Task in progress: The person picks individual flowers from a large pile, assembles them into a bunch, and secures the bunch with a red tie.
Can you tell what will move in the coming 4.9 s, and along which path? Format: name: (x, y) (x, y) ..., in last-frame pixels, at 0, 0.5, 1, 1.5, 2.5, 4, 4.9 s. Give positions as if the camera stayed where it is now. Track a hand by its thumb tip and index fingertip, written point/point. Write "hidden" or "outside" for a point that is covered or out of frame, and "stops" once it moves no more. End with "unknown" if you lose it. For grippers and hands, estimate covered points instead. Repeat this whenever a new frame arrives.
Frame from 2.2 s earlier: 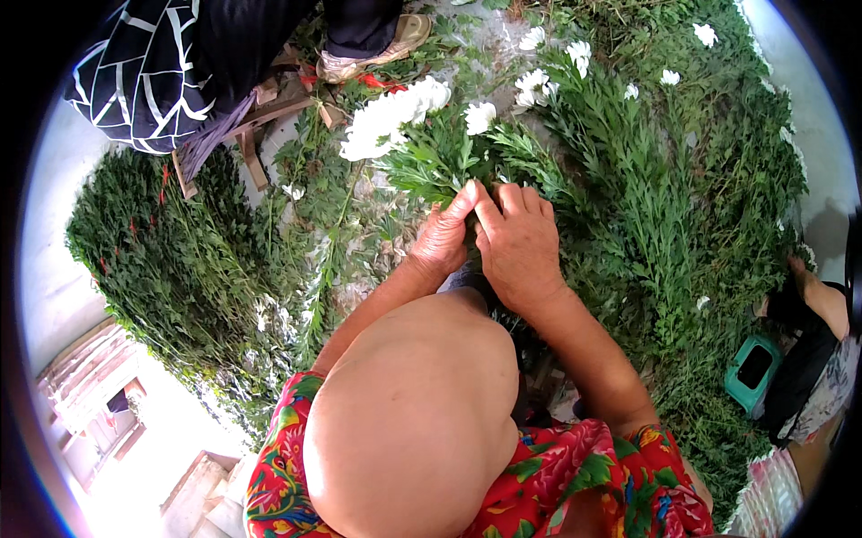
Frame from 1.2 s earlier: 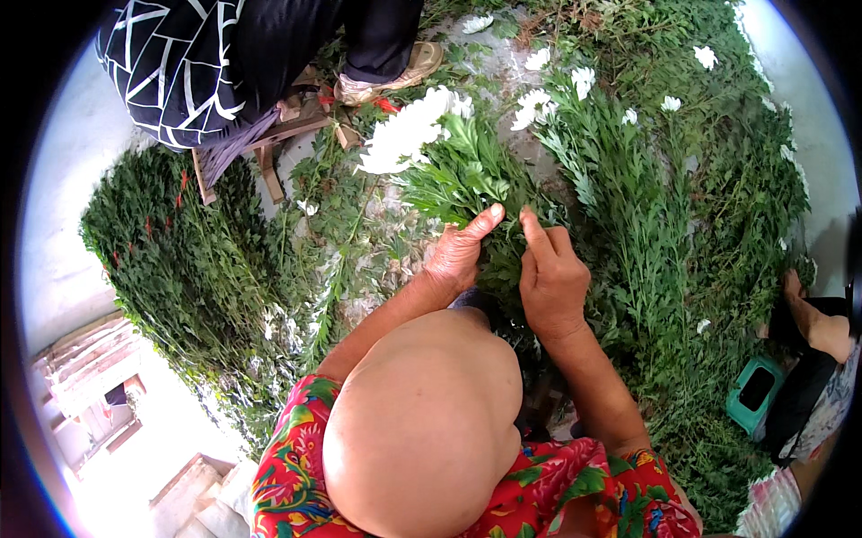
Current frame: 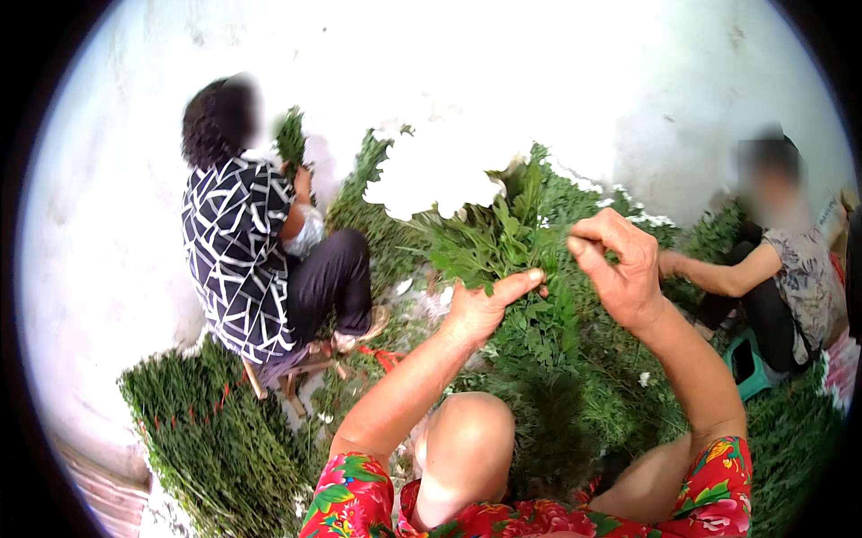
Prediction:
bunch of white chrysanthemums: (492, 242) (571, 149) (632, 211) (675, 267) (651, 385) (650, 370) (654, 395)
red tie: hidden hidden hidden hidden hidden (685, 525) (619, 455)
left hand: (537, 273)/(533, 260) (606, 167)/(593, 153) unknown
right hand: (571, 249)/(577, 239) (642, 183)/(648, 164) (657, 252)/(668, 218) (694, 261)/(690, 234) (725, 394)/(736, 367) (716, 521)/(715, 517) (640, 491)/(635, 488)

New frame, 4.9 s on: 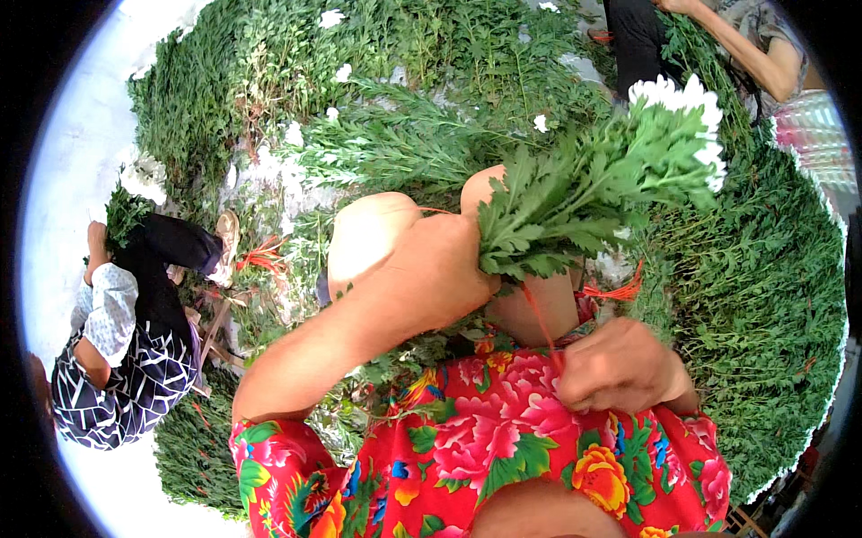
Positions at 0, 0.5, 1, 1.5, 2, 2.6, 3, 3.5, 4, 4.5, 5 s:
bunch of white chrysanthemums: (566, 208) (587, 218) (532, 262) stops
red tie: (539, 320) (505, 252) (506, 244) (502, 215) (479, 225) (506, 245) (503, 223) (512, 251) (511, 258) (504, 251) (497, 254)
left hand: (490, 275)/(490, 234) (463, 253)/(449, 225) (463, 189)/(481, 207) (504, 228)/(498, 228) (498, 224)/(486, 225) (483, 242)/(483, 233) (478, 219)/(477, 211) (474, 215)/(463, 222) (512, 239)/(513, 233) (499, 227)/(488, 225) (501, 236)/(508, 226)
right hand: (580, 392)/(572, 389) (499, 151)/(496, 157) (531, 145)/(521, 145) (523, 157)/(515, 145) (523, 249)/(523, 237) (512, 225)/(496, 208) (525, 223)/(518, 212) (557, 269)/(555, 258) (531, 228)/(517, 209) (527, 250)/(525, 240) (522, 224)/(500, 202)

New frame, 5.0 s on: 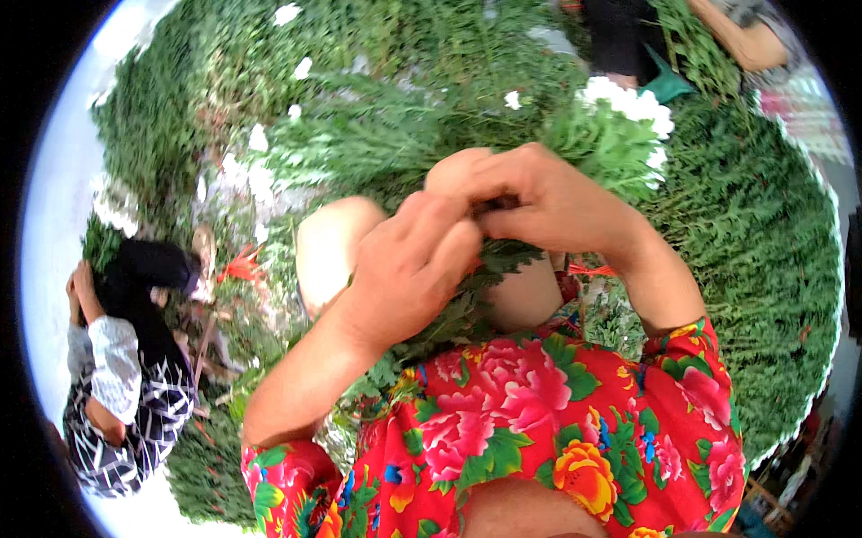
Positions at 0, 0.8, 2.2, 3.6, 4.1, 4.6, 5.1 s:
bunch of white chrysanthemums: (512, 249) (561, 177) (756, 317) hidden hidden hidden hidden
red tie: (460, 260) (449, 265) (830, 338) hidden hidden hidden hidden
bunch of white chrysanthemums: hidden hidden hidden (333, 215) (317, 178) (303, 218) (286, 236)
left hand: (462, 240)/(467, 231) (432, 310)/(448, 230) (474, 166)/(494, 177) (355, 411)/(358, 389) (356, 269)/(365, 265) (319, 229)/(324, 226) (317, 238)/(322, 224)
right hand: (483, 226)/(457, 205) (466, 223)/(472, 217) (820, 331)/(814, 326) (557, 149)/(531, 125) (420, 182)/(402, 157) (393, 219)/(382, 199) (369, 208)/(359, 182)

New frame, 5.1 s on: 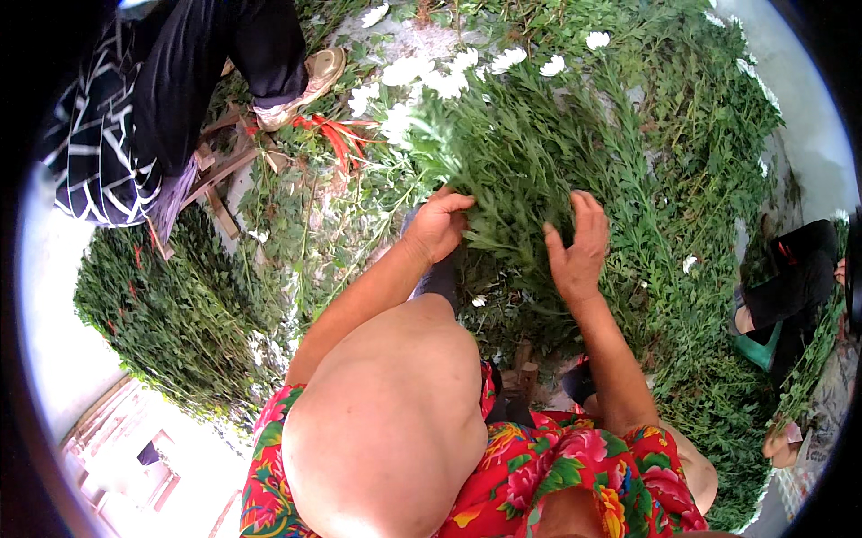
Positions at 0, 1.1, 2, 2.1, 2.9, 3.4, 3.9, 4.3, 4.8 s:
bunch of white chrysanthemums: (471, 175) (448, 172) (416, 151) (401, 154) (402, 172) (426, 161) (423, 161) (410, 169) (394, 192)
left hand: (468, 191)/(482, 181) (445, 167)/(463, 166) (441, 165)/(469, 152) (435, 163)/(462, 153) (433, 181)/(469, 156) (417, 167)/(439, 152) (412, 164)/(441, 148) (423, 170)/(451, 158) (398, 184)/(420, 170)
right hand: (550, 226)/(571, 199) (516, 232)/(517, 209) (481, 223)/(478, 199) (494, 216)/(496, 191) (480, 224)/(485, 192) (489, 218)/(484, 202) (475, 223)/(462, 214) (465, 225)/(453, 224) (546, 213)/(553, 194)

